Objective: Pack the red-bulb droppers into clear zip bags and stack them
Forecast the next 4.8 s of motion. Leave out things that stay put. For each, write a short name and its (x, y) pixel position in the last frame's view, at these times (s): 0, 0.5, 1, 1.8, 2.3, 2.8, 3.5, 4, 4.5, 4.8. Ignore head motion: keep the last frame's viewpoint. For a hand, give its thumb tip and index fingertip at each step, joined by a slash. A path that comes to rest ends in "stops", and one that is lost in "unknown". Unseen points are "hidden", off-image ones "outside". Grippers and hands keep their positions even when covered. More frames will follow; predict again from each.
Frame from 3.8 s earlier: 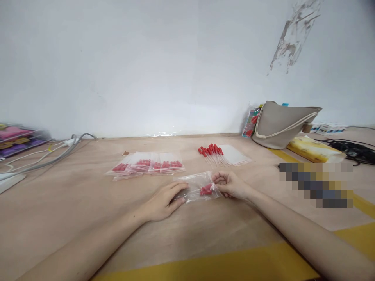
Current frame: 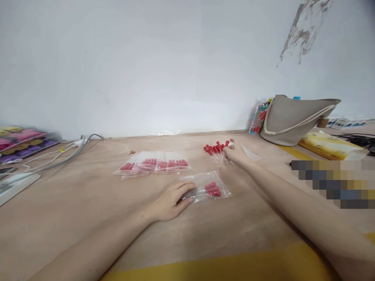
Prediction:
red-bulb dropper: (226, 150) (230, 165) (218, 181) (204, 183) (205, 184) (205, 184) (205, 184) (205, 184) hidden hidden
red-bulb dropper: hidden hidden hidden hidden hidden (217, 147) (236, 166) (222, 174) (211, 181) (208, 184)
right hand: (224, 149)/(227, 141) (229, 163)/(234, 157) (222, 181)/(221, 177) (212, 177)/(215, 183) (223, 158)/(226, 159) (213, 148)/(216, 142) (231, 163)/(244, 152) (224, 172)/(224, 167) (219, 180)/(221, 172) (219, 176)/(221, 176)

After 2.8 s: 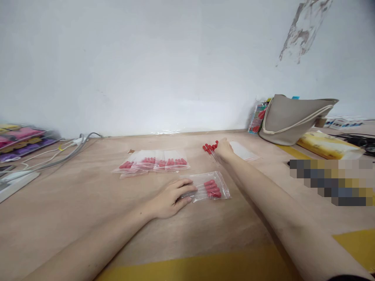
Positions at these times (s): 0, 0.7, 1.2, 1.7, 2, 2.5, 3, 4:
clear zip bag: (206, 187) (206, 186) (206, 185) (206, 186) (207, 186) (207, 186) (223, 154) (190, 159)
red-bulb dropper: (216, 147) (234, 165) (221, 173) (210, 180) (206, 183) hidden hidden hidden
left hand: (190, 198)/(199, 189) (190, 198)/(200, 188) (191, 198)/(199, 186) (190, 198)/(199, 186) (190, 198)/(199, 186) (190, 198)/(200, 187) (175, 174)/(178, 167) (172, 174)/(176, 167)
right hand: (212, 147)/(215, 142) (230, 162)/(242, 151) (223, 171)/(223, 166) (217, 178)/(220, 171) (218, 175)/(220, 174) (213, 176)/(220, 180) (236, 148)/(233, 144) (242, 155)/(251, 154)

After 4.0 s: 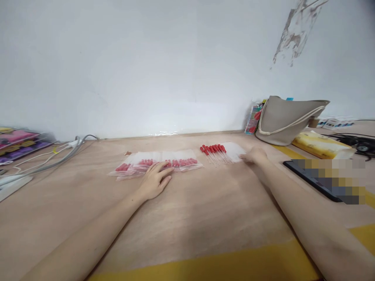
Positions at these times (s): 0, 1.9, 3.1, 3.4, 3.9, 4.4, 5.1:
clear zip bag: (236, 152) (198, 190) (196, 188) (196, 189) (196, 190) (198, 190) (199, 191)
red-bulb dropper: hidden (215, 146) (209, 182) (208, 186) (199, 193) stops
left hand: (170, 176)/(174, 169) (187, 207)/(194, 192) (188, 205)/(194, 187) (186, 200)/(194, 187) (187, 203)/(193, 186) (187, 204)/(190, 192) (185, 199)/(186, 199)
right hand: (239, 156)/(248, 155) (212, 145)/(216, 150) (219, 183)/(222, 177) (214, 189)/(216, 183) (206, 190)/(206, 191) (214, 168)/(215, 169) (206, 153)/(207, 153)

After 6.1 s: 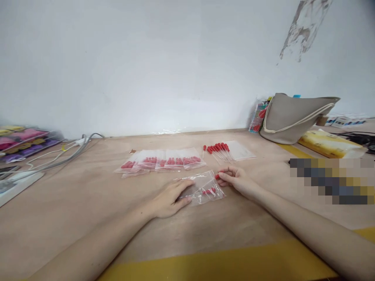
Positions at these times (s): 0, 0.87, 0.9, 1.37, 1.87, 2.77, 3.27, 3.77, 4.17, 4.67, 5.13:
red-bulb dropper: (213, 180) (200, 190) (200, 190) hidden hidden hidden hidden hidden hidden hidden hidden
red-bulb dropper: hidden hidden hidden (211, 153) (211, 159) (214, 179) (205, 185) (201, 188) (200, 187) (198, 184) (198, 184)
left hand: (190, 198)/(197, 183) (190, 199)/(194, 190) (190, 200)/(192, 191) (190, 197)/(191, 195) (190, 200)/(196, 186) (190, 199)/(197, 184) (191, 199)/(197, 184) (191, 199)/(197, 185) (191, 199)/(197, 184) (190, 200)/(199, 188) (190, 200)/(199, 187)
right hand: (218, 173)/(220, 172) (217, 173)/(216, 173) (218, 170)/(218, 170) (209, 155)/(210, 152) unknown

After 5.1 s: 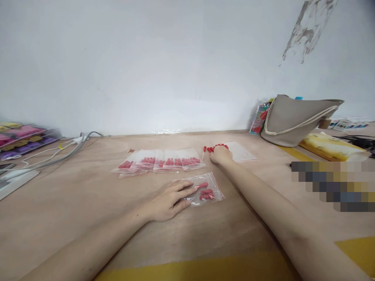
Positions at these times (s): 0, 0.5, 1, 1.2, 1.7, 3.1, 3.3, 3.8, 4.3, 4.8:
red-bulb dropper: (213, 154) (230, 167) (222, 172) (219, 174) (215, 182) (199, 185) (199, 185) hidden hidden hidden
red-bulb dropper: hidden (214, 157) (214, 157) (214, 157) (214, 157) (220, 160) (221, 160) (223, 173) (222, 175) (211, 183)
right hand: (211, 152)/(213, 153) (223, 166)/(231, 152) (218, 168)/(224, 164) (218, 173)/(223, 168) (219, 185)/(219, 177) unknown

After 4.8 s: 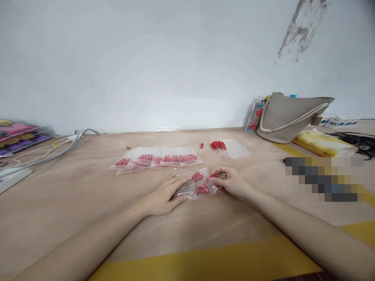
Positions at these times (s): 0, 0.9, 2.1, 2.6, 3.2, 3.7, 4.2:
clear zip bag: (196, 184) (196, 186) (183, 156) stops
clear zip bag: hidden hidden (235, 148) (235, 148) (199, 164) (201, 187) (198, 187)
red-bulb dropper: (207, 179) (196, 183) hidden hidden hidden hidden hidden
left hand: (187, 196)/(195, 177) (187, 200)/(194, 179) (171, 175)/(172, 159) (172, 176)/(174, 161) (170, 175)/(172, 157) (188, 205)/(198, 194) (187, 200)/(195, 187)
right hand: (210, 180)/(214, 176) (202, 177)/(204, 179) unknown

